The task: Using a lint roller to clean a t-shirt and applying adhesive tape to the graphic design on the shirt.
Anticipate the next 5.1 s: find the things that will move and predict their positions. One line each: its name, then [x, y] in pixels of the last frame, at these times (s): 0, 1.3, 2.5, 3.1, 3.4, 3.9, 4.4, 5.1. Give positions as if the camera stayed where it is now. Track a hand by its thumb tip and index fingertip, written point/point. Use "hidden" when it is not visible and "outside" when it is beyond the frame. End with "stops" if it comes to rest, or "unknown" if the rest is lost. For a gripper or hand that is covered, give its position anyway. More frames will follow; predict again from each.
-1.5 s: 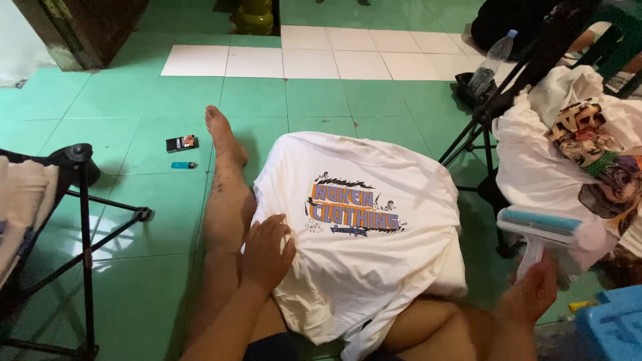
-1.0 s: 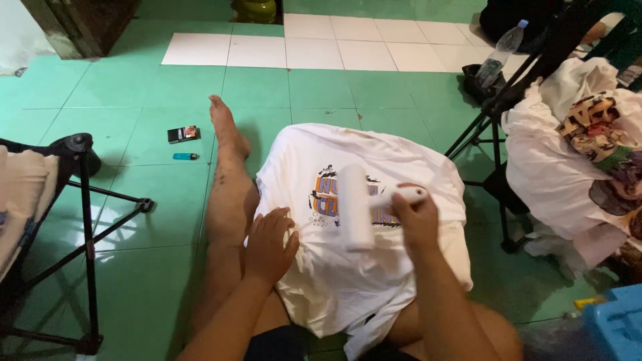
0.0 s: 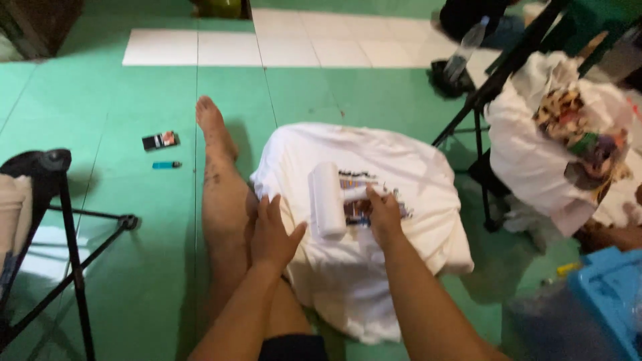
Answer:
white lint roller: [335, 199] [306, 234] [342, 252] stops
white t-shirt with orange and purple print: [359, 215] [339, 235] [331, 224] [331, 248] stops
left hand: [303, 222]/[275, 195] [275, 262]/[246, 265] [269, 254]/[224, 236] [231, 277]/[217, 254] [231, 272]/[209, 261] [291, 196]/[274, 180] [281, 198]/[266, 178] [277, 202]/[272, 191]
right hand: [369, 189]/[367, 191] [341, 221]/[340, 223] [412, 226]/[425, 220] [437, 271]/[448, 283] [447, 248]/[461, 267] [377, 182]/[376, 165] [403, 178]/[417, 175] [360, 202]/[363, 183]

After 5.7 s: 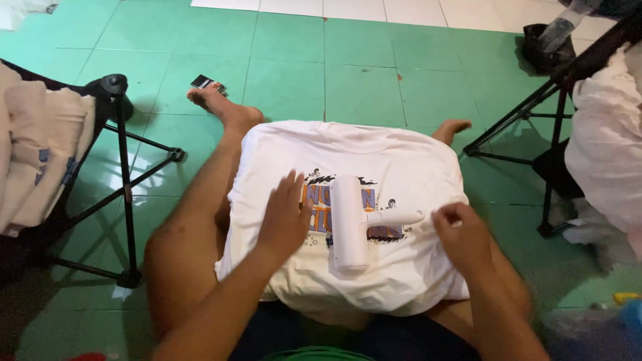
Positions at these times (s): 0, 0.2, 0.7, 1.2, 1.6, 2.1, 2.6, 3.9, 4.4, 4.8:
white lint roller: [357, 221] [357, 221] [357, 221] [357, 221] [357, 221] [357, 221] [353, 220] [309, 205] [427, 213] [429, 212]
left hand: [308, 201]/[302, 176] [301, 230]/[291, 197] [297, 233]/[285, 198] [296, 232]/[284, 200] [295, 232]/[284, 200] [294, 232]/[281, 199] [325, 210]/[327, 188] [273, 207]/[279, 187] stops
right hand: [434, 216]/[439, 215] [430, 255]/[433, 255] [456, 252]/[469, 272] [453, 236]/[454, 229] [450, 201]/[456, 205] [457, 201]/[459, 202] [403, 217]/[397, 199] [323, 195]/[321, 195] [455, 208]/[451, 204] [458, 206]/[451, 204]

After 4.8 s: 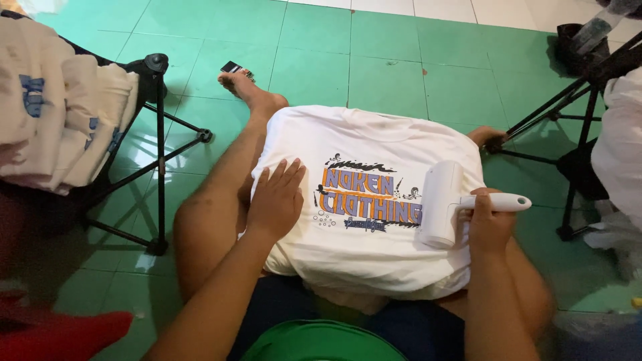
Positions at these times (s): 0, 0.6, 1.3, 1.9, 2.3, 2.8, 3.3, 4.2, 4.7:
white lint roller: [450, 204] [450, 204] [449, 205] [450, 203] [372, 174] [417, 189] [432, 195] stops
right hand: [480, 198]/[473, 197] [482, 197]/[473, 197] [481, 196]/[471, 199] [482, 195]/[473, 197] [397, 164]/[391, 165] [442, 181]/[440, 180] [461, 187]/[454, 188] stops

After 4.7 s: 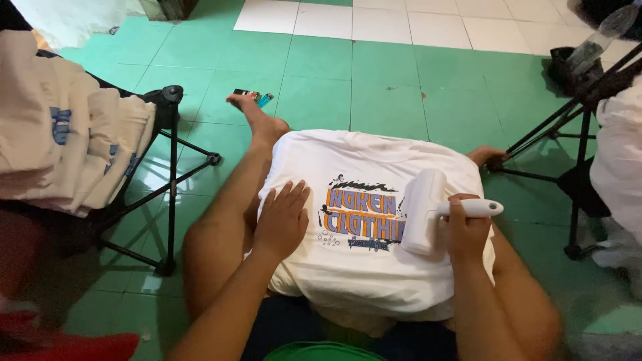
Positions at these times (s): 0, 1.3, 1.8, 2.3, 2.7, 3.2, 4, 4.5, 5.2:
white lint roller: [433, 211] [451, 221] [338, 210] [455, 217] [454, 220] [455, 220] [456, 219] [469, 188] [433, 175]
left hand: [305, 209]/[309, 191] [302, 209]/[308, 191] [300, 210]/[306, 192] [302, 210]/[307, 189] [363, 244]/[358, 218] [375, 228]/[361, 196] [362, 236]/[361, 208] [332, 209]/[324, 186] [344, 190]/[338, 166]
right hand: [456, 201]/[452, 201] [476, 214]/[472, 212] [347, 205]/[346, 204] [482, 210]/[481, 211] [484, 214]/[479, 214] [486, 213]/[480, 215] [483, 214]/[479, 215] [464, 180]/[475, 180] [407, 217]/[418, 185]

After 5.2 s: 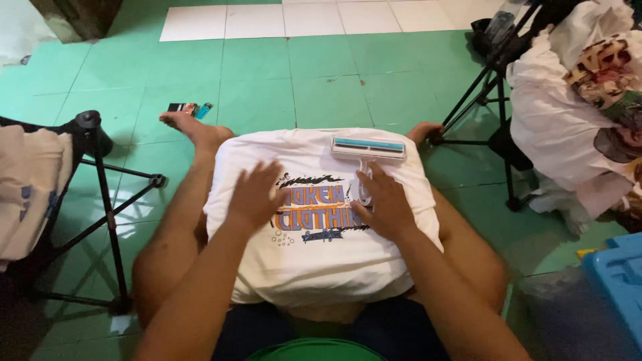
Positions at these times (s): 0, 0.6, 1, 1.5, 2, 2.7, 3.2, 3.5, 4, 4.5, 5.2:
left hand: [288, 189]/[280, 166] [328, 220]/[327, 194] [286, 204]/[275, 180] [302, 218]/[298, 193] [285, 215]/[280, 193] [284, 220]/[280, 197] [285, 222]/[280, 199] [286, 222]/[280, 199] [285, 223]/[280, 200] [285, 222]/[279, 199] [301, 189]/[293, 168]
right hand: [353, 204]/[358, 172] [355, 203]/[357, 175] [354, 202]/[358, 174] [301, 220]/[294, 196] [338, 243]/[334, 210] [334, 242]/[336, 216] [295, 248]/[293, 218] [298, 247]/[293, 220] [346, 261]/[338, 235] [347, 254]/[341, 234] [432, 159]/[430, 160]

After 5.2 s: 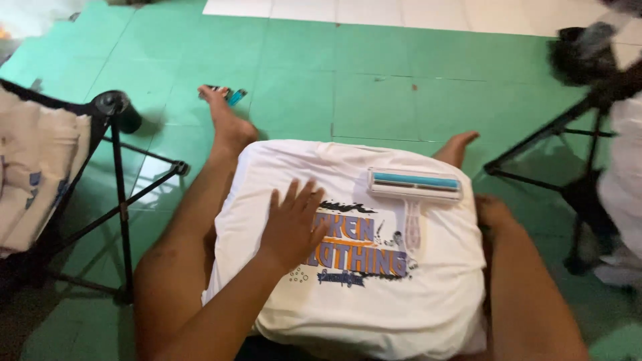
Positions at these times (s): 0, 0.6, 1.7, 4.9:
right hand: [486, 190]/[483, 190] [466, 192]/[464, 196] [496, 232]/[499, 232] outside

